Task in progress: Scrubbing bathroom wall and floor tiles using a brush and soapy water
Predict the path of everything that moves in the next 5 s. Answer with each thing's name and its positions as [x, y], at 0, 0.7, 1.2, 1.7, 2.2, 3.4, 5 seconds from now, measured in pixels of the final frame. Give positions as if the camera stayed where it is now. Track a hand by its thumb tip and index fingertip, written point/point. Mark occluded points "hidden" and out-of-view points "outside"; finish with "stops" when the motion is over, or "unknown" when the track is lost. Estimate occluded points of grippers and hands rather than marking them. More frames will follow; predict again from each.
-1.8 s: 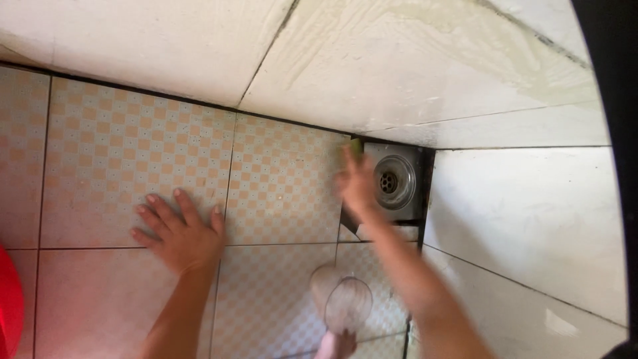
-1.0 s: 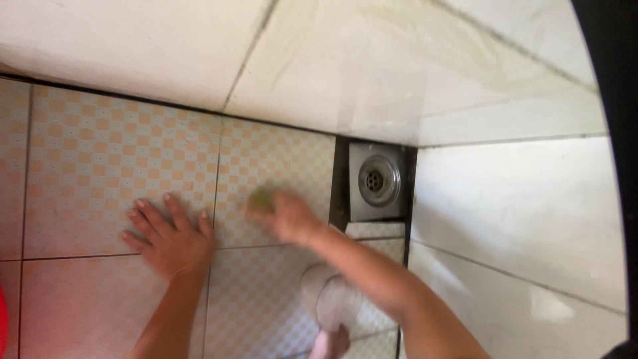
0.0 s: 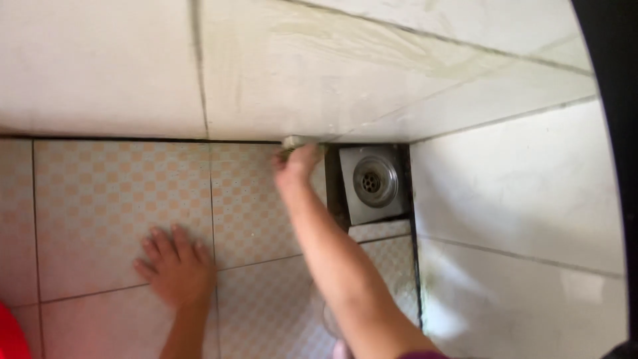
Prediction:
green scrub brush: [296, 148] [311, 147] [337, 126] [347, 146] [308, 171] [234, 229] [294, 235]
clear plastic cup: [327, 311] [327, 311] [327, 311] [338, 303] [266, 335] hidden hidden
left hand: [200, 244]/[176, 227] [206, 243]/[183, 230] [215, 256]/[203, 236] [337, 282]/[334, 257] [247, 323]/[255, 313] outside unknown
right hand: [316, 147]/[294, 143] [341, 136]/[342, 137] [333, 129]/[365, 119] [348, 141]/[374, 120] [306, 168]/[330, 142] [233, 240]/[230, 206] [288, 245]/[297, 208]

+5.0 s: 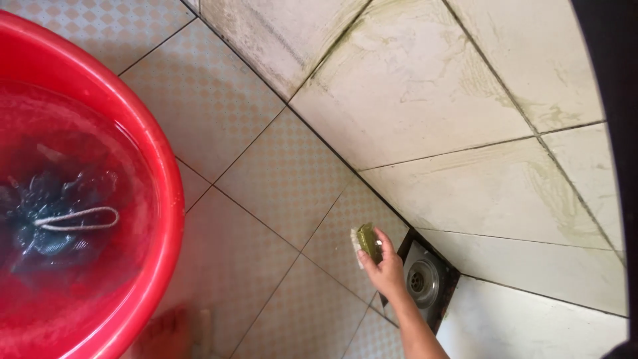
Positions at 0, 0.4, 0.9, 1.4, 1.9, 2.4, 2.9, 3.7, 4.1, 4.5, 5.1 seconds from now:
green scrub brush: [366, 244] [347, 202] [334, 203] [403, 40] [382, 21] outside outside [415, 68] [334, 119] [332, 31] [312, 81]
right hand: [360, 250]/[376, 226] [350, 205]/[352, 188] [347, 200]/[341, 189] [388, 75]/[376, 38] [348, 62]/[347, 46] outside outside [381, 100]/[371, 74] [365, 123]/[361, 106] [387, 119]/[389, 92] [381, 129]/[383, 98]

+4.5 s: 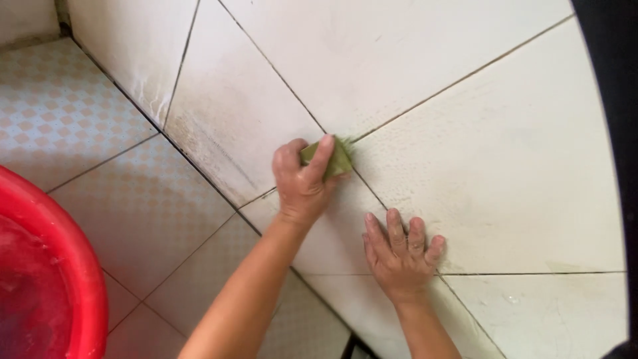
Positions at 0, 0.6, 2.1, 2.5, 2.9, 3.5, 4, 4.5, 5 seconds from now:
green scrub brush: [327, 158] [303, 188] [364, 162] [290, 129] [235, 118] [262, 200] [318, 181] [359, 174] [421, 85]
left hand: [332, 175]/[310, 142] [311, 192]/[306, 179] [343, 157]/[341, 138] [297, 135]/[271, 110] [260, 118]/[233, 95] [289, 197]/[269, 178] [329, 184]/[321, 166] [376, 178]/[367, 158] [423, 122]/[430, 88]
right hand: [369, 232]/[372, 213] [363, 237]/[367, 214] [361, 253]/[368, 226] [364, 254]/[370, 228] [367, 254]/[375, 227] [365, 249]/[373, 223] [365, 244]/[381, 219] [364, 236]/[377, 211] [368, 239]/[376, 216]

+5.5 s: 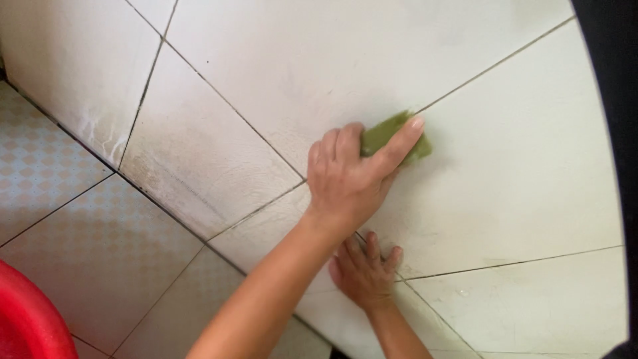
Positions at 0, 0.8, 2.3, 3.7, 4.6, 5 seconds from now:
green scrub brush: [395, 140] [238, 205] [214, 200] [186, 155] [210, 104] [198, 55]
left hand: [375, 168]/[387, 144] [265, 209]/[237, 192] [214, 188]/[195, 179] [195, 153]/[167, 138] [208, 101]/[173, 74] [200, 82]/[172, 57]
right hand: [336, 259]/[341, 236] [336, 258]/[347, 234] [333, 246]/[343, 219] [339, 265]/[349, 237] [344, 267]/[355, 242] [345, 268]/[353, 243]

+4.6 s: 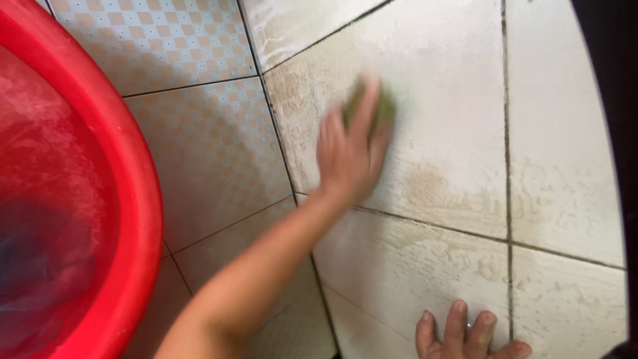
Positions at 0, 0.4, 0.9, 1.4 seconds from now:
green scrub brush: [369, 110] [375, 55] [479, 101] [294, 150]
left hand: [366, 106]/[346, 68] [365, 83]/[344, 49] [449, 100]/[454, 48] [307, 145]/[289, 130]
right hand: [428, 319]/[461, 302] [428, 321]/[457, 302] [431, 328]/[459, 305] [437, 340]/[466, 322]

